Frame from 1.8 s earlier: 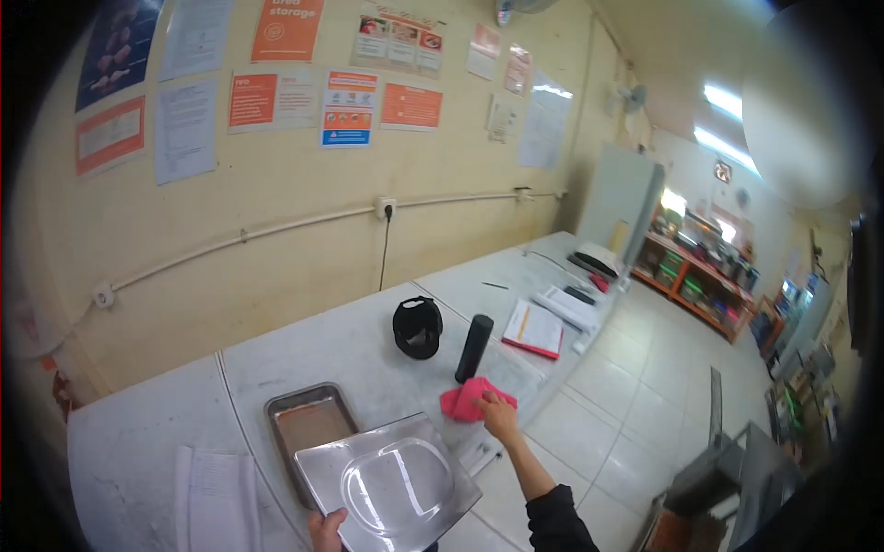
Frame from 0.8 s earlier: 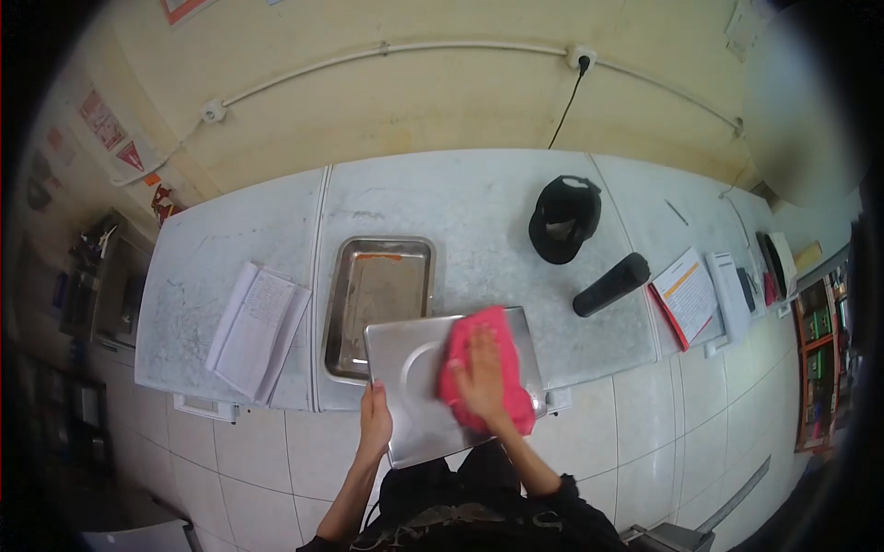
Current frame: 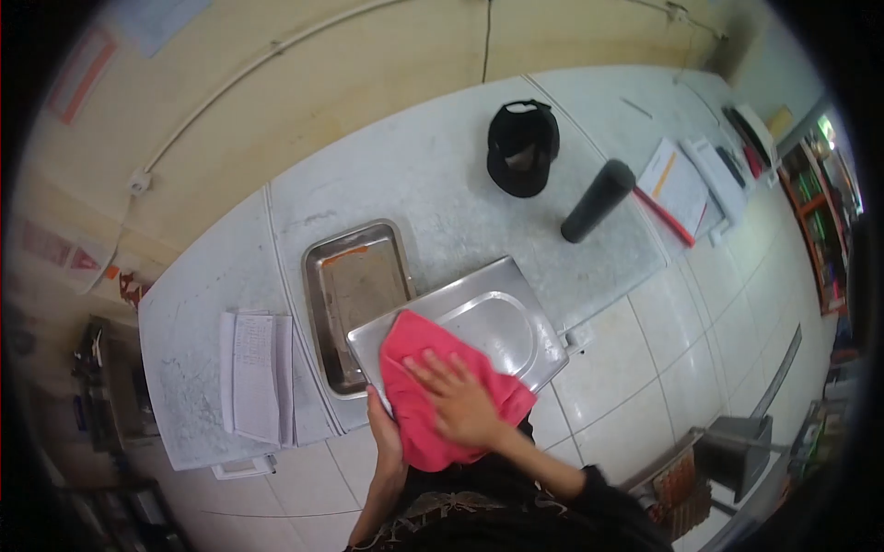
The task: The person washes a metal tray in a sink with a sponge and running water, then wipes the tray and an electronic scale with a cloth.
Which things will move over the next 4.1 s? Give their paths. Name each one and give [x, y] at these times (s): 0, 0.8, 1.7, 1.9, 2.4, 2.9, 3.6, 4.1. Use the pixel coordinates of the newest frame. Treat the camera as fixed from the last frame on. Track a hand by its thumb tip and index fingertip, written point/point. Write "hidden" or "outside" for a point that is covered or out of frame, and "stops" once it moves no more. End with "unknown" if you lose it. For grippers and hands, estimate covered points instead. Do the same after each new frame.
stainless steel scale tray: [459, 345] [441, 351] [439, 162] [656, 127] [734, 127] [764, 135] [754, 134] [767, 132]
bright pink cloth: [445, 391] [547, 340] [546, 296] stops
dark pink-red cloth: [753, 161] [753, 161] [753, 161] [753, 161] [753, 161] [772, 166] [768, 144] [772, 140]
left hand: [367, 387]/[392, 373] [373, 415]/[389, 396] [621, 546]/[515, 480] [753, 345]/[685, 301] [768, 141]/[753, 133] [784, 138]/[778, 136] [768, 132]/[761, 131] [783, 137]/[778, 138]
right hand: [433, 408]/[419, 380] [554, 338]/[553, 321] [653, 343]/[636, 330] [706, 339]/[695, 330] [775, 217]/[774, 209] [781, 159]/[777, 160] [772, 147]/[771, 142] [774, 140]/[773, 137]

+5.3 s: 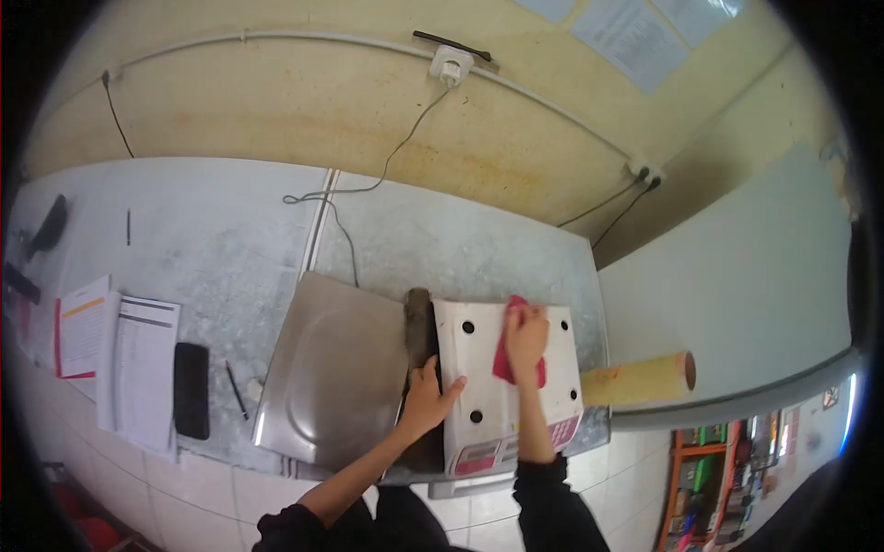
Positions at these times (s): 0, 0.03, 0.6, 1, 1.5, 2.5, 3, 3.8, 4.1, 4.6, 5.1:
dark pink-red cloth: [517, 342] [511, 337] [537, 338] [543, 338] [534, 331] [470, 296] [528, 311] [517, 310] [558, 310] [566, 317] [570, 342]
left hand: [463, 384]/[428, 356] [467, 382]/[428, 354] [467, 372]/[433, 343] [464, 372]/[429, 338] [466, 370]/[434, 340] [465, 374]/[431, 344] [467, 369]/[432, 341] [472, 364]/[431, 341] [472, 363]/[429, 341] [472, 366]/[430, 342] [470, 372]/[435, 342]
right hand: [515, 313]/[519, 313] [506, 313]/[509, 311] [537, 310]/[543, 308] [547, 310]/[548, 309] [529, 302]/[529, 303] [471, 306]/[469, 301] [519, 318]/[523, 323] [463, 286]/[467, 292] [552, 287]/[551, 295] [567, 299]/[567, 304] [568, 327]/[571, 326]

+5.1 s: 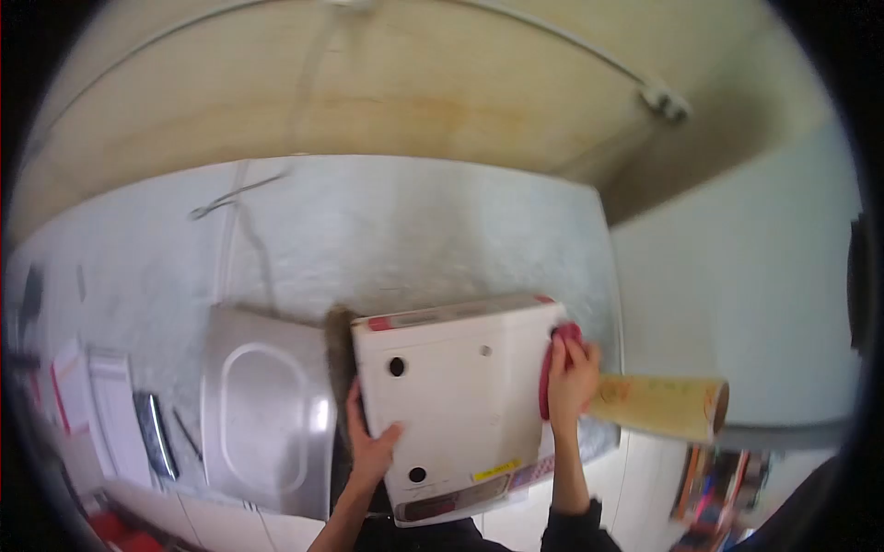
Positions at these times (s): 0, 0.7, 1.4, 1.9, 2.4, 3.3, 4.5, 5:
dark pink-red cloth: [558, 366] [360, 390] [354, 397] [354, 374] [363, 414] [384, 430] [371, 506] [380, 497]
left hand: [401, 425]/[360, 380] [347, 414]/[357, 381] stops
right hand: [556, 346]/[562, 342] [323, 369]/[334, 364] [336, 386]/[347, 383] [336, 365]/[348, 362] [339, 397]/[350, 392] [366, 409]/[375, 411] [366, 498]/[370, 500] [376, 488]/[378, 483]

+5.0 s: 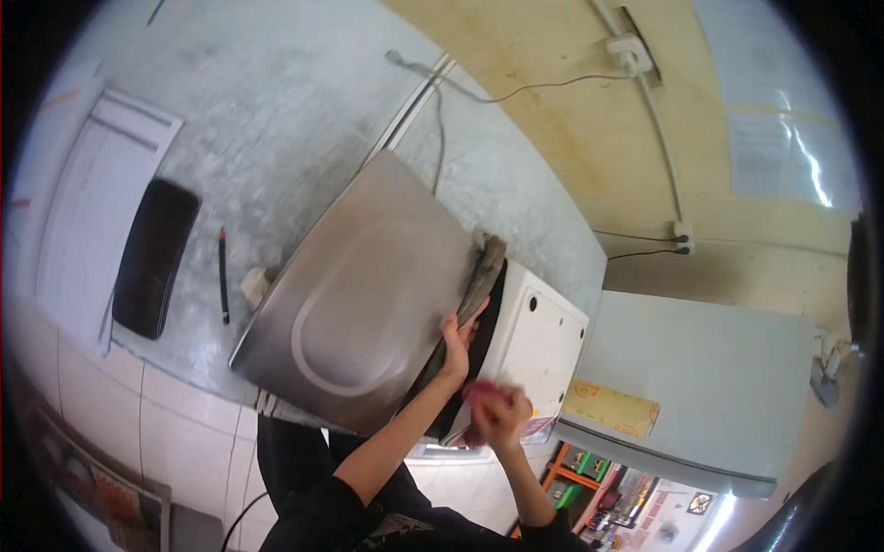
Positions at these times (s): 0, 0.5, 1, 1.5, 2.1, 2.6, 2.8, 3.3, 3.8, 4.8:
dark pink-red cloth: [482, 410] [545, 332] [567, 331] [537, 390] [516, 431] [535, 436] [526, 435] [531, 435] [544, 431] [522, 435]
left hand: [450, 315]/[486, 301] [502, 328]/[488, 299] [509, 330]/[489, 299] [494, 326]/[480, 295] [503, 329]/[488, 299] stops
right hand: [479, 401]/[485, 396] [554, 305]/[556, 306] [578, 305]/[580, 304] [522, 367]/[524, 363] [524, 420]/[528, 419] [557, 420]/[559, 417] [545, 419]/[547, 415] [553, 416]/[555, 411] [566, 413]/[566, 407] [543, 413]/[543, 408]

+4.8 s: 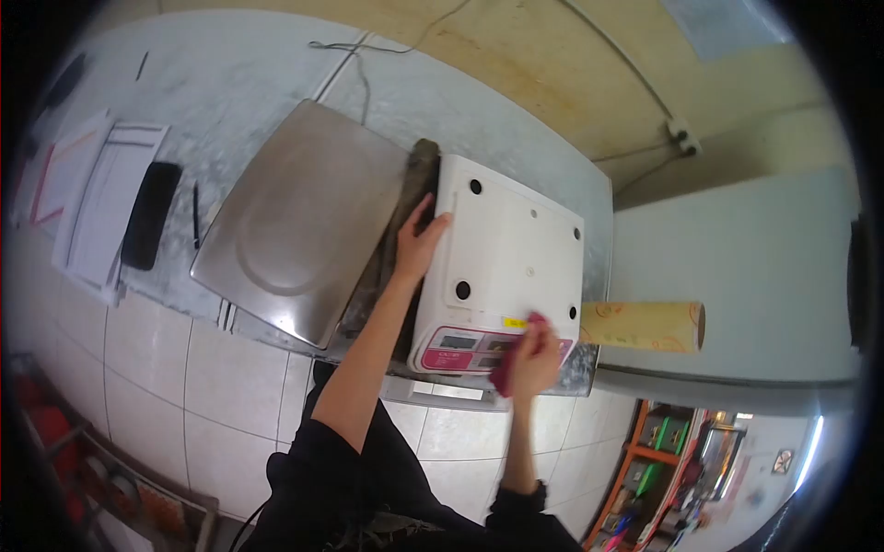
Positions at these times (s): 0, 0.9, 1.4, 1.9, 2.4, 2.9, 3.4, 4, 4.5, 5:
dark pink-red cloth: [517, 356] [449, 360] [430, 353] [455, 363] [458, 278] [575, 336] [485, 227] [479, 185] [598, 299] [552, 216]
right hand: [536, 322]/[537, 318] [459, 313]/[468, 304] [436, 323]/[445, 316] [472, 325]/[479, 326] [448, 217]/[463, 214] [591, 303]/[595, 306] [463, 168]/[468, 170] [458, 135]/[463, 136] [584, 306]/[583, 288] [535, 201]/[533, 180]

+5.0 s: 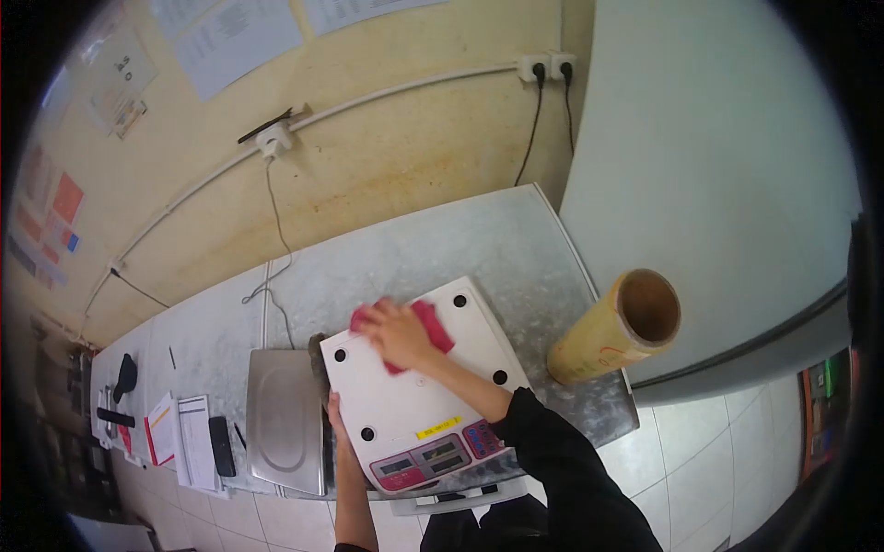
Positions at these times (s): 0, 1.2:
dark pink-red cloth: [407, 333] [527, 417]
right hand: [374, 341]/[363, 325] [516, 405]/[525, 385]

